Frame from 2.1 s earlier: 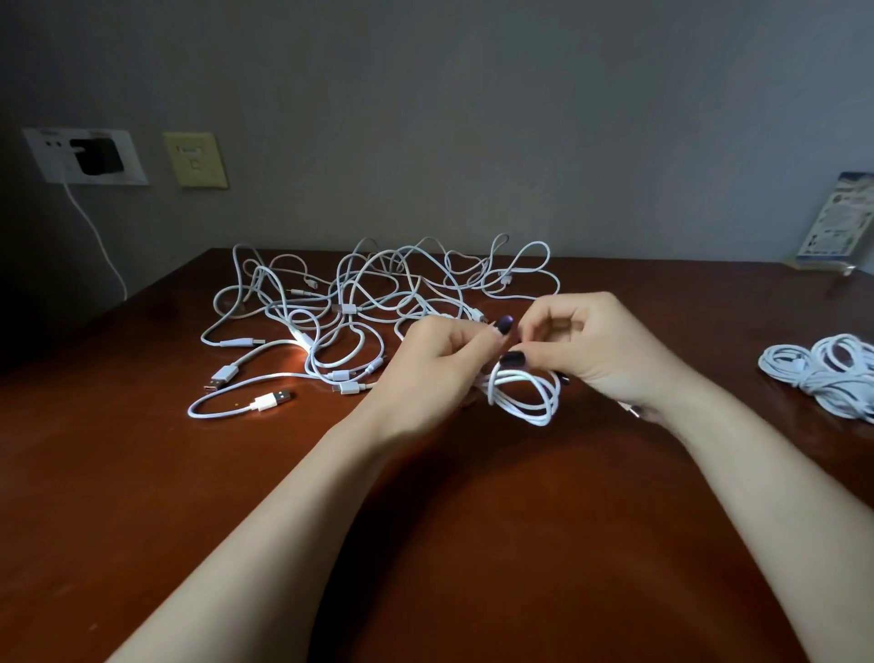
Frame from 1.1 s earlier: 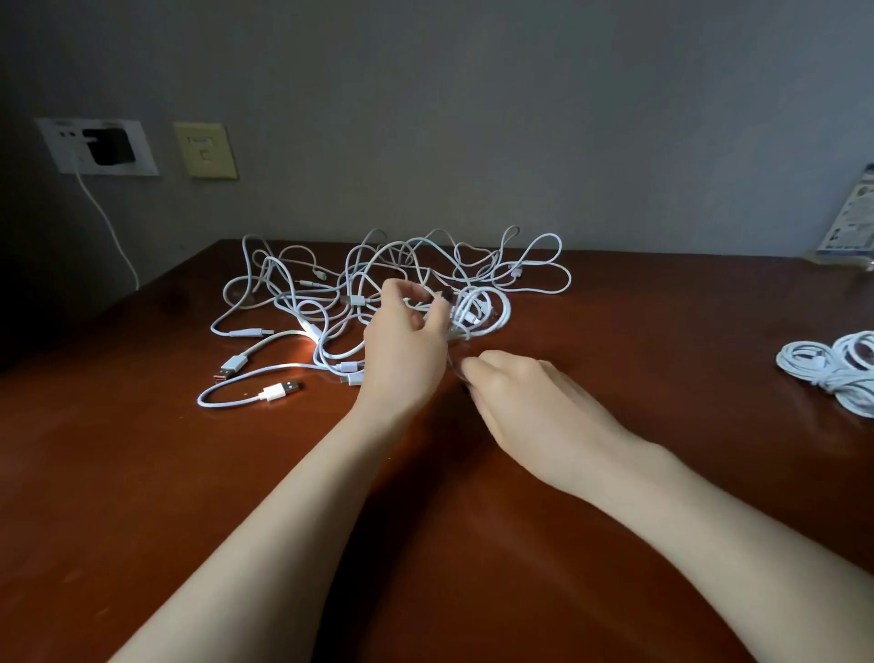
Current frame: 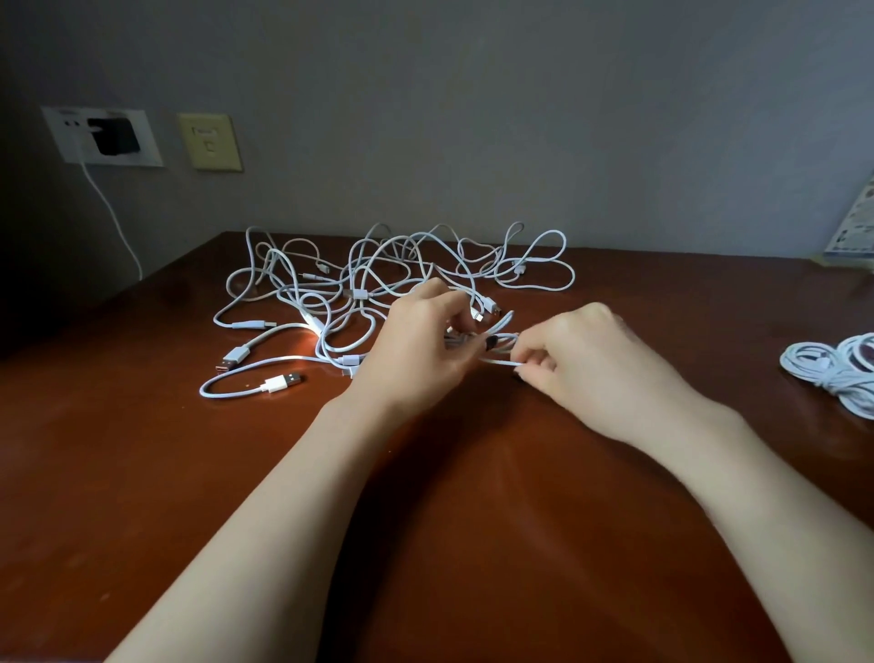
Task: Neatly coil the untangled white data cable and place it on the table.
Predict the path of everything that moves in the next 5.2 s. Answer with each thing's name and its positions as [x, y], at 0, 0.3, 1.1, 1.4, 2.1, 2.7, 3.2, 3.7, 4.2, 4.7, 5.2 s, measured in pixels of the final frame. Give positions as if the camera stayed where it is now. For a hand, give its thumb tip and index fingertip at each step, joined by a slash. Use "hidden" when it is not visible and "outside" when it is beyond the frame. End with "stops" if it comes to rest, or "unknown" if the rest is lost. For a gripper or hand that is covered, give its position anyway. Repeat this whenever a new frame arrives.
white data cable: [492, 342] [477, 345] [502, 318] [494, 316] [482, 305] [480, 292] [482, 290] [512, 297] [521, 297] [539, 306] [534, 325]
left hand: [477, 334]/[464, 335] [477, 317]/[461, 333] [486, 312]/[483, 329] [466, 312]/[470, 331] [480, 282]/[477, 321] [458, 288]/[485, 286] [465, 291]/[488, 286] [489, 297]/[521, 291] [498, 309]/[527, 305] [517, 307]/[542, 303] [539, 349]/[539, 271]
right hand: [514, 353]/[504, 359] [507, 362]/[503, 363] [513, 294]/[509, 273] [524, 303]/[503, 282] [486, 334]/[478, 312] [506, 339]/[492, 324] [485, 352]/[484, 333] [517, 302]/[514, 316] [517, 285]/[521, 320] [543, 291]/[543, 278] [539, 308]/[533, 304]

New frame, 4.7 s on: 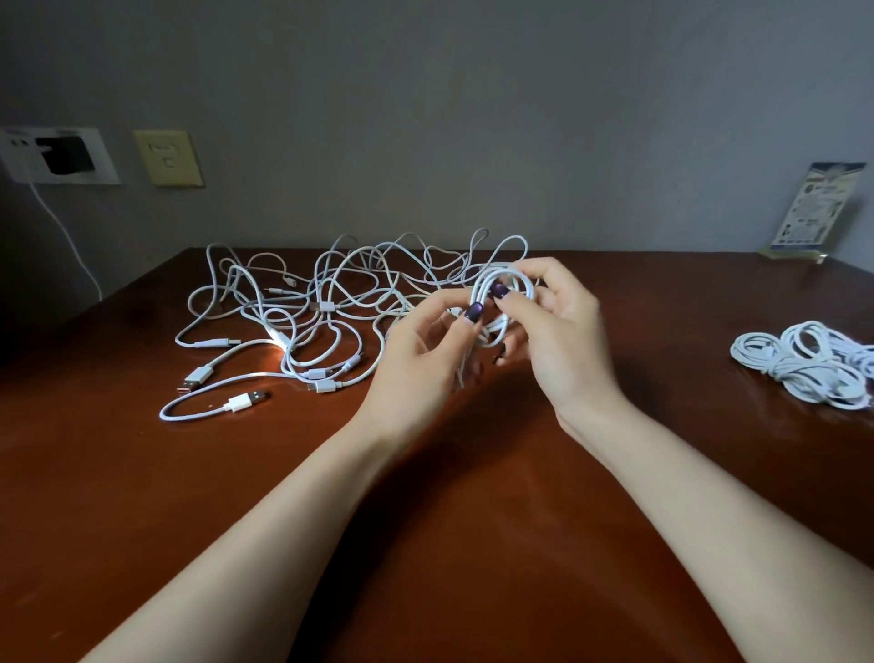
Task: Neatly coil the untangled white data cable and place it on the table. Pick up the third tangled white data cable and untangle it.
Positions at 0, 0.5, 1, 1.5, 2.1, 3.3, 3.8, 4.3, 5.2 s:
white data cable: [494, 312] [490, 330] [472, 312] [474, 318] [474, 312] [477, 324] [486, 327] [662, 354] [745, 354]
left hand: [474, 314]/[497, 310] [498, 354]/[495, 278] [484, 327]/[481, 258] [483, 333]/[481, 270] [481, 318]/[480, 272] [480, 341]/[455, 248] [490, 348]/[481, 305] [627, 353]/[620, 322] [445, 335]/[461, 297]
right hand: [499, 297]/[496, 284] [497, 313]/[489, 310] [482, 316]/[483, 264] [489, 313]/[485, 296] [483, 306]/[479, 276] [503, 298]/[504, 268] [480, 320]/[475, 319] [647, 338]/[635, 317] [530, 332]/[523, 302]

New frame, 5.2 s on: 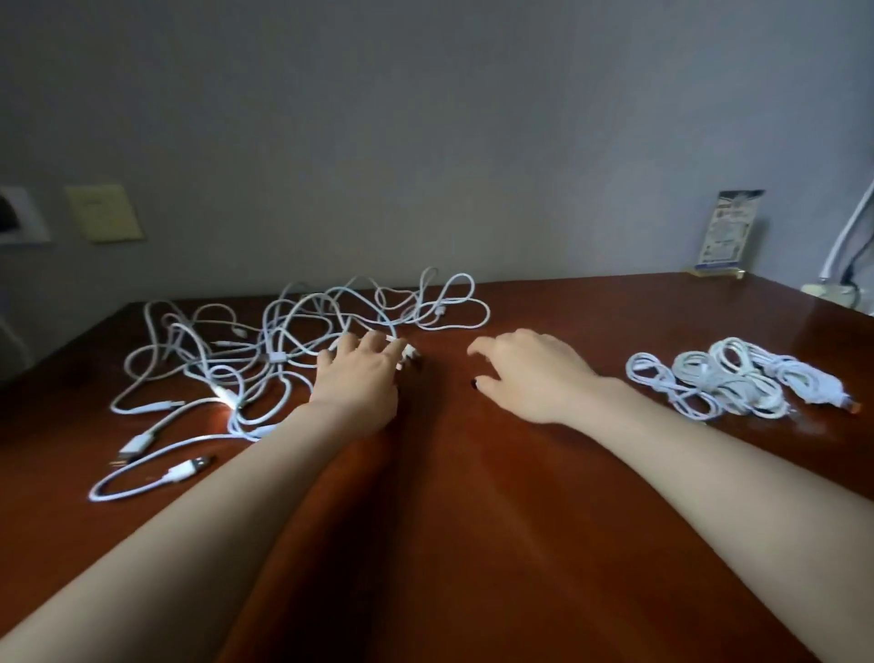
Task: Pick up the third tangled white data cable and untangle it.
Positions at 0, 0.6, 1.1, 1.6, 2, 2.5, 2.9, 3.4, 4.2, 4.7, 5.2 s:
white data cable: [382, 353] [337, 314] [274, 113] [273, 84] [264, 150] [303, 18] [265, 94] [8, 16] outside [116, 93] [44, 134]
tangled bunch of white cables: [253, 369] [253, 369] [192, 362] [169, 365] [179, 376] [212, 354] [216, 391] [134, 356] [84, 368] [84, 413] [124, 414]
left hand: [391, 376]/[405, 337] [324, 297]/[338, 291] [213, 39]/[227, 8] outside outside [348, 103]/[340, 129] outside/[240, 51] outside [189, 26]/[206, 114] [65, 38]/[101, 122] outside
right hand: [471, 368]/[463, 339] [371, 349]/[342, 328] [315, 188]/[299, 151] [245, 298]/[229, 256] [306, 256]/[307, 275] outside [309, 235]/[292, 220] [202, 216]/[219, 241] outside [184, 139]/[136, 131] [285, 196]/[255, 206]

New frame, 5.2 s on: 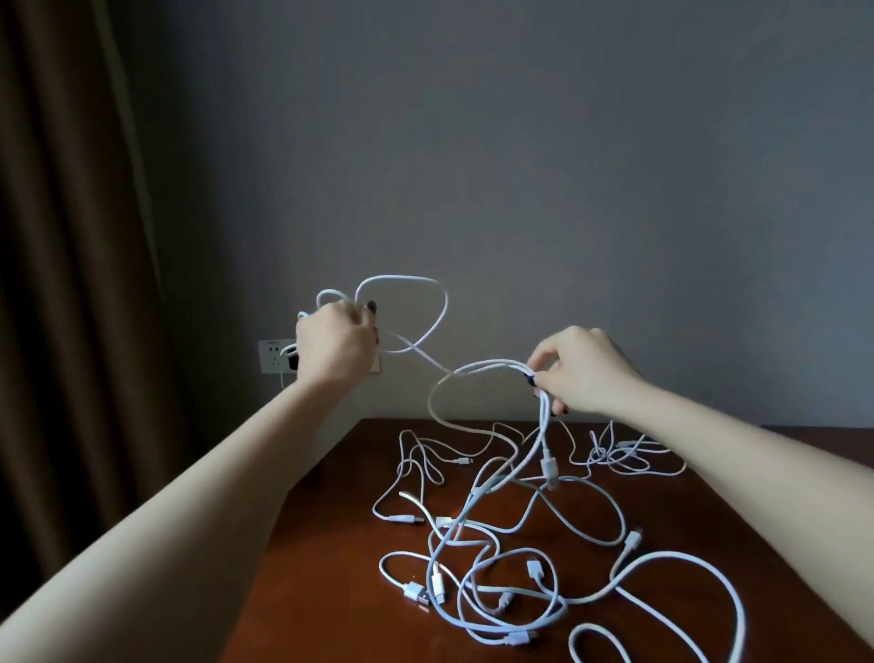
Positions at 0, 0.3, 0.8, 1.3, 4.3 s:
white data cable: [417, 342] [424, 358] [477, 320] [794, 584] [677, 602]
tangled bunch of white cables: [498, 533] [493, 553] [409, 523] stops
left hand: [365, 294]/[366, 335] [381, 312]/[386, 349] [420, 266]/[435, 307] [769, 544]/[784, 598] [564, 467]/[566, 437]
right hand: [544, 374]/[528, 383] [536, 443]/[525, 444] [566, 340]/[558, 357] [808, 564]/[824, 592] [649, 456]/[667, 489]

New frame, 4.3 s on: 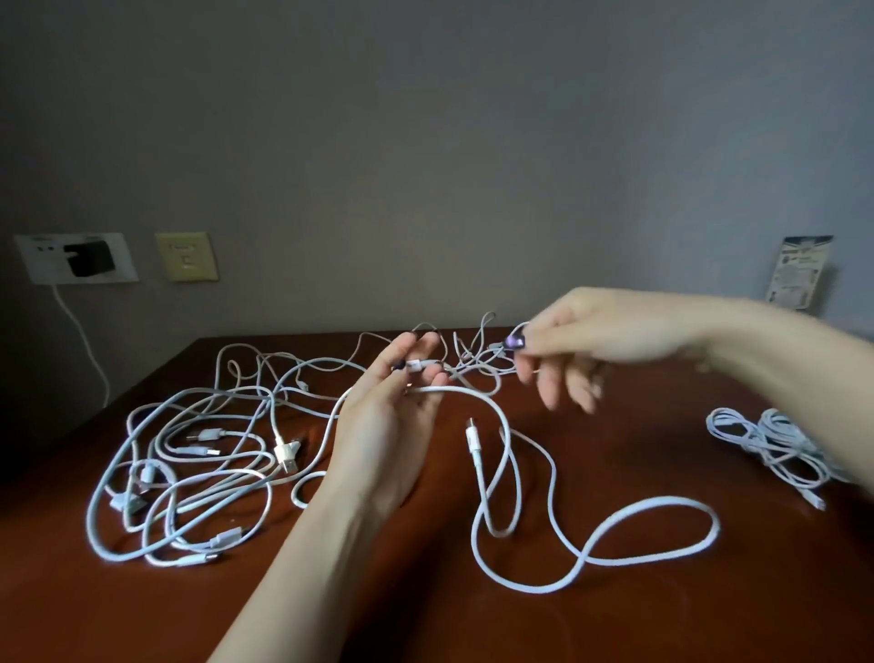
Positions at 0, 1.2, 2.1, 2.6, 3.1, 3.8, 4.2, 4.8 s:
white data cable: [526, 499] [483, 501] [448, 421] [439, 480] [445, 492] [535, 492] [510, 530] [464, 470]
left hand: [417, 369]/[418, 333] [458, 416]/[502, 400] [338, 355]/[355, 355] [382, 368]/[403, 382] [464, 394]/[453, 372] [421, 394]/[433, 401] [449, 404]/[453, 409] [448, 367]/[462, 405]
right hand: [509, 348]/[525, 382] [467, 400]/[439, 374] [462, 410]/[474, 446] [460, 471]/[488, 491] [460, 475]/[477, 486] [594, 307]/[572, 349] [529, 508]/[499, 481] [479, 430]/[490, 457]

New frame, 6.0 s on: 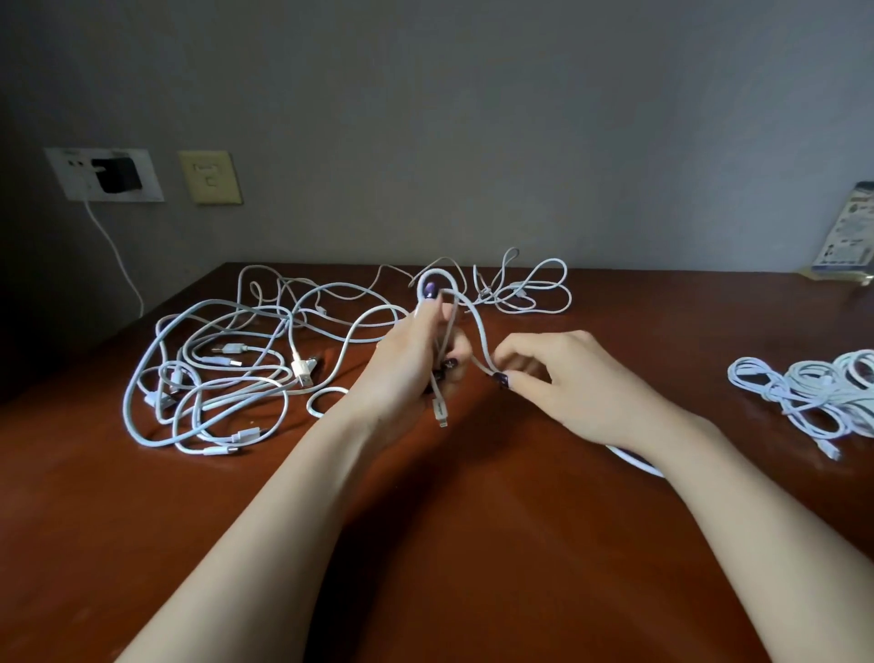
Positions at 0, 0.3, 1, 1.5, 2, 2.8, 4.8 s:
white data cable: [471, 335] [481, 352] [445, 360] [479, 361] [454, 353] [499, 383] [511, 385]
left hand: [440, 289]/[465, 330] [500, 314]/[526, 341] [426, 288]/[431, 316] [398, 285]/[398, 314] [445, 295]/[445, 308] [523, 397]/[532, 405] unknown
right hand: [501, 373]/[490, 376] [501, 380]/[491, 382] [502, 393]/[477, 382] [590, 267]/[576, 253] [480, 382]/[475, 346] [515, 338]/[492, 327] [495, 331]/[528, 349]

